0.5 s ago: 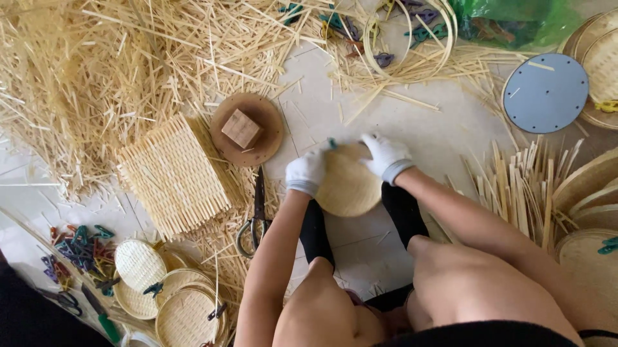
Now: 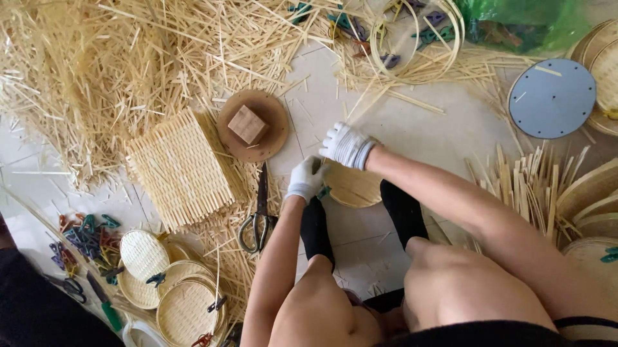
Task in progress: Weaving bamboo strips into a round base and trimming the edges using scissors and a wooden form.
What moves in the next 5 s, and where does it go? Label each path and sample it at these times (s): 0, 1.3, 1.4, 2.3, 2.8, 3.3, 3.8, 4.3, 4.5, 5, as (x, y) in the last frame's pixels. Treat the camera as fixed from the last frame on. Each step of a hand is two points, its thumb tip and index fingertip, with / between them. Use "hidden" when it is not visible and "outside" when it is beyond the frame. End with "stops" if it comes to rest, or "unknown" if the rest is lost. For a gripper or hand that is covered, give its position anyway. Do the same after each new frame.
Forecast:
left hand: (327, 164)/(320, 161) (335, 160)/(334, 154) (341, 154)/(341, 149) (329, 153)/(325, 152) (328, 150)/(328, 136) (320, 181)/(319, 149) (317, 185)/(319, 152) (324, 159)/(324, 149) (329, 154)/(331, 146) (324, 165)/(324, 157)
right hand: (329, 153)/(327, 151) (359, 151)/(357, 147) (357, 150)/(356, 146) (359, 146)/(364, 141) (357, 134)/(359, 129) (357, 146)/(358, 138) (366, 148)/(366, 140) (368, 149)/(365, 142) (368, 150)/(364, 143) (355, 146)/(357, 144)

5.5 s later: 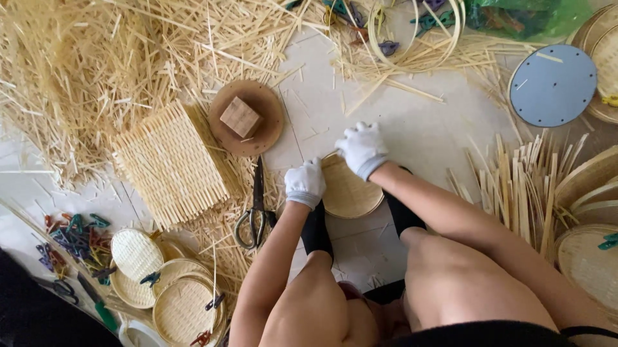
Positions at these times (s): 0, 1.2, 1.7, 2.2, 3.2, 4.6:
round woven bamboo tray with green clip: (351, 184) (349, 189) (351, 189) (350, 186) (337, 147) (335, 202)
left hand: (317, 173)/(315, 166) (316, 165)/(314, 166) (323, 166)/(318, 170) (327, 157)/(328, 152) (303, 164)/(304, 156) (298, 173)/(290, 154)
right hand: (338, 149)/(339, 147) (344, 154)/(342, 144) (338, 159)/(335, 152) (342, 152)/(339, 150) (375, 135)/(373, 129) (384, 177)/(373, 170)

